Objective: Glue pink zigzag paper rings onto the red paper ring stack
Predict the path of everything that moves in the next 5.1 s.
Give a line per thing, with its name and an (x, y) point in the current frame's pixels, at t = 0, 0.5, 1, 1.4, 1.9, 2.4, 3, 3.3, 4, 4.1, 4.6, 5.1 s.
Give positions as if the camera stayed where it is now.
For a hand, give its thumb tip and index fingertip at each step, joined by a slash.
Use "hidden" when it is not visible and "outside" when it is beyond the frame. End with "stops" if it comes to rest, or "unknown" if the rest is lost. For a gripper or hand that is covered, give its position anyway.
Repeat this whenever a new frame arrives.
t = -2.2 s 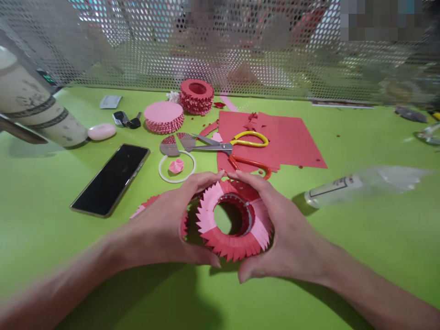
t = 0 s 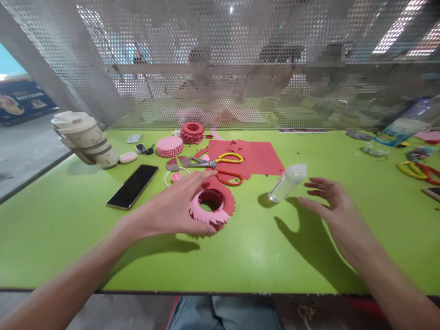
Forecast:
flat pink and red zigzag paper ring: (212, 202) (211, 200) (212, 202) (212, 202) (177, 183) (148, 218) stops
clear plastic glue bottle: (287, 183) (288, 182) (288, 182) (290, 182) (290, 181) (290, 172) (244, 145) (219, 150) (210, 161) (209, 160) (209, 159) (218, 155)
left hand: (216, 231)/(218, 176) (207, 224)/(211, 171) (206, 228)/(210, 174) (205, 228)/(208, 174) (174, 207)/(174, 154) (163, 229)/(166, 183) (202, 232)/(209, 183) (205, 226)/(208, 183) (205, 227)/(208, 183) (204, 226)/(208, 185) (204, 226)/(209, 189) (209, 228)/(210, 188)
right hand: (296, 193)/(309, 183) (277, 190)/(283, 177) (276, 189)/(279, 184) (277, 191)/(280, 182) (280, 189)/(283, 182) (304, 176)/(298, 172) (257, 134)/(267, 138) (228, 131)/(236, 145) (215, 151)/(223, 159) (214, 151)/(223, 159) (210, 153)/(219, 160) (219, 147)/(229, 155)

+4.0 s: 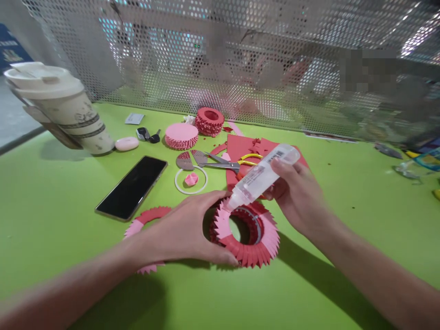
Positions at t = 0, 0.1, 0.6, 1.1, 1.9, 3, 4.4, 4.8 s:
red and pink zigzag paper ring stack: (245, 231) (245, 231) (245, 232) (247, 231) (249, 236) (249, 241) stops
clear plastic glue bottle: (263, 176) (263, 176) (262, 173) (277, 169) (269, 184) (279, 187) (307, 183) (301, 185)
left hand: (239, 265)/(235, 194) (238, 264)/(235, 197) (239, 265)/(238, 203) (246, 269)/(238, 203) (243, 270)/(240, 210) (247, 275)/(237, 204) (248, 281)/(230, 191) (234, 281)/(231, 190)
right hand: (264, 158)/(267, 169) (262, 159)/(266, 169) (255, 160)/(260, 169) (269, 153)/(278, 165) (258, 169)/(266, 181) (270, 178)/(271, 179) (289, 175)/(294, 177) (286, 173)/(289, 180)

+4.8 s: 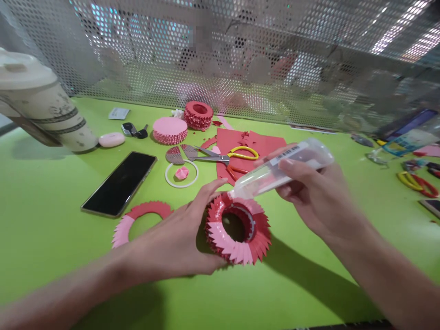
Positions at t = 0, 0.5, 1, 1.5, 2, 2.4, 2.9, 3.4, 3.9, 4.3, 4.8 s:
clear plastic glue bottle: (282, 171) (301, 172) (277, 178) (298, 177) (306, 170) (294, 176) (287, 183) (272, 186) (287, 185) (286, 185) (279, 183)
left hand: (225, 264)/(221, 181) (233, 270)/(227, 189) (233, 274)/(220, 188) (233, 267)/(216, 185) (236, 268)/(226, 185) (229, 273)/(223, 189) (238, 278)/(232, 194) (241, 275)/(233, 199) (230, 274)/(218, 193) (239, 277)/(219, 194) (222, 269)/(211, 191)
right hand: (269, 159)/(272, 166) (290, 162)/(297, 164) (268, 166)/(271, 173) (286, 165)/(291, 169) (308, 158)/(305, 163) (313, 161)/(301, 171) (304, 167)/(290, 173) (291, 170)/(277, 177) (279, 176)/(281, 176) (275, 179)/(278, 177) (266, 179)/(270, 173)

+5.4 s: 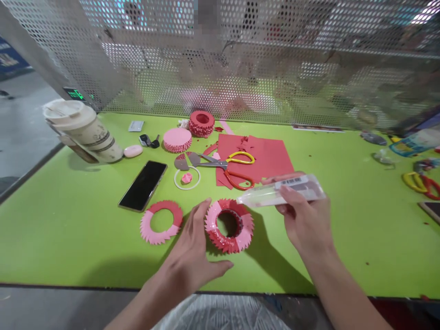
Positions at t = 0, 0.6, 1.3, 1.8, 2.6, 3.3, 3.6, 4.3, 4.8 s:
red and pink zigzag paper ring stack: (229, 225) (230, 225) (231, 223) (231, 228) (231, 225) (237, 230) stops
clear plastic glue bottle: (282, 192) (273, 193) (271, 195) (269, 199) (275, 203) (295, 209) (272, 206) (284, 209) (293, 212)
left hand: (222, 256)/(207, 199) (227, 253)/(208, 195) (227, 248)/(211, 192) (222, 256)/(213, 197) (222, 252)/(211, 194) (231, 257)/(214, 203) (222, 255)/(216, 198) (232, 254)/(218, 199) (236, 252)/(216, 199)
right hand: (269, 185)/(273, 184) (260, 187)/(265, 185) (257, 192)/(262, 189) (258, 195)/(262, 192) (262, 199)/(268, 195) (281, 201)/(285, 198) (258, 201)/(265, 196) unknown

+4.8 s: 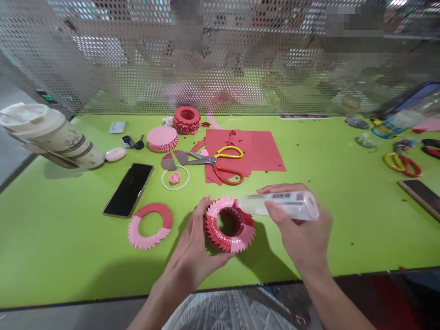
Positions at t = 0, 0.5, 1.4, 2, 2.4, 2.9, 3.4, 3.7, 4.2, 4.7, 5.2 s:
flat pink and red zigzag paper ring: (150, 225) (150, 225) (150, 225) (150, 225) (151, 225) (154, 228) (155, 234) (151, 235) (238, 223) (235, 221) (232, 216)
clear plastic glue bottle: (278, 204) (266, 203) (286, 210) (313, 183) (350, 192) (293, 180) stops
left hand: (228, 248)/(204, 197) (227, 255)/(206, 199) (228, 246)/(206, 200) (228, 248)/(205, 200) (164, 240)/(157, 205) (152, 247)/(159, 208) (156, 250)/(160, 213) (149, 250)/(148, 209) (227, 247)/(249, 200) (232, 244)/(238, 194) (201, 203)/(219, 194)
right hand: (263, 199)/(270, 195) (253, 198)/(259, 192) (269, 204)/(278, 200) (325, 195)/(295, 189) (379, 179)/(354, 177) (276, 188)/(286, 177) unknown

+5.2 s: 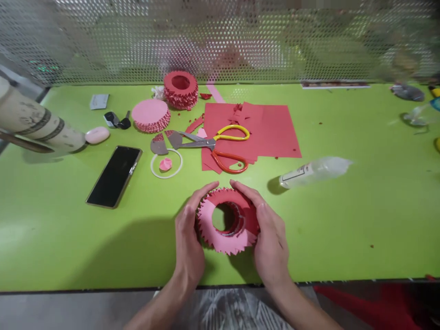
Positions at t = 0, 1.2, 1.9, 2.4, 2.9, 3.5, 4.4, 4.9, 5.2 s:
left hand: (190, 199)/(216, 186) (193, 199)/(217, 189) (198, 201)/(223, 191) (203, 201)/(222, 190) (191, 201)/(218, 186) (193, 198)/(222, 190) (193, 201)/(222, 191) (188, 203)/(219, 191) (190, 204)/(218, 191)

